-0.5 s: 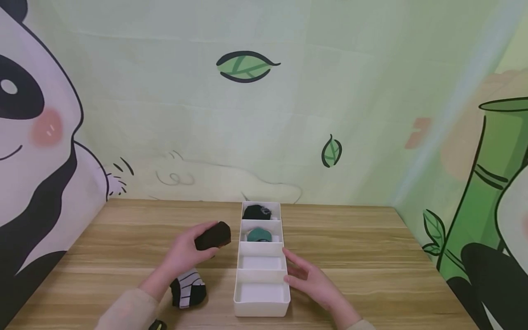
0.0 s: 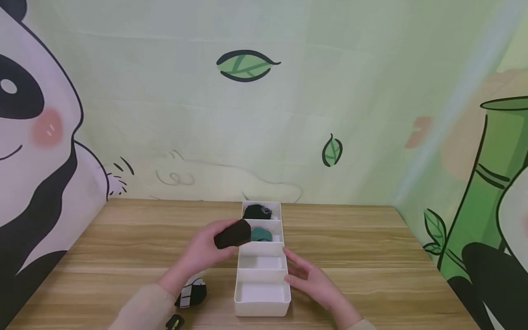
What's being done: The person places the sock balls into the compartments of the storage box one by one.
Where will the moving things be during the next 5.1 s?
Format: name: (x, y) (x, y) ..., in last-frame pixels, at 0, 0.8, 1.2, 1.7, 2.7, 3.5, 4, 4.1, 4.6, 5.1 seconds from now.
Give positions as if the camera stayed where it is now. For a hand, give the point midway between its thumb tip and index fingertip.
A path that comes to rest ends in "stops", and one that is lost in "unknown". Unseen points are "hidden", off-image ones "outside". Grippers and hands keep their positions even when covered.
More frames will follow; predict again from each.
plain dark brown sock ball: (233, 235) (260, 242) (263, 245) (265, 250) (263, 258) stops
left hand: (237, 229) (261, 236) (264, 238) (266, 242) (264, 242) (254, 240) (239, 238) (234, 238) (215, 243) (204, 250)

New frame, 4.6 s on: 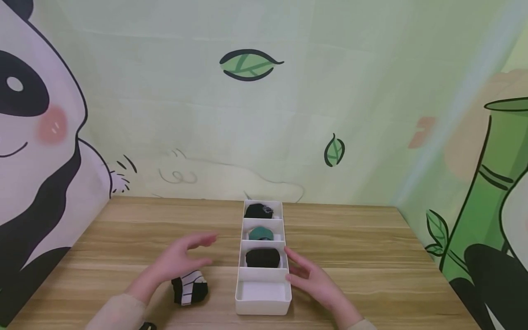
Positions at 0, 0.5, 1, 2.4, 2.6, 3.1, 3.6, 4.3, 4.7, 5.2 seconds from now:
black and white striped sock ball: (190, 288) (190, 288) (190, 288) (189, 285) (190, 285) (191, 287) (192, 286) (199, 288) (204, 268) (211, 249)
left hand: (216, 242) (206, 248) (198, 257) (196, 274) (197, 274) (198, 274) (197, 274) (203, 274) (207, 257) (212, 241)

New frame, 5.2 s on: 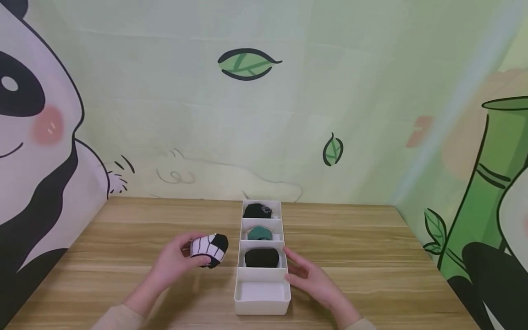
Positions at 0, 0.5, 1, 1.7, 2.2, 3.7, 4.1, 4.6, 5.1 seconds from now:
black and white striped sock ball: (210, 250) (226, 249) (245, 258) (258, 271) (264, 278) (271, 284) stops
left hand: (210, 241) (226, 241) (244, 249) (258, 262) (263, 267) (263, 270) (266, 271) (272, 273) (265, 274)

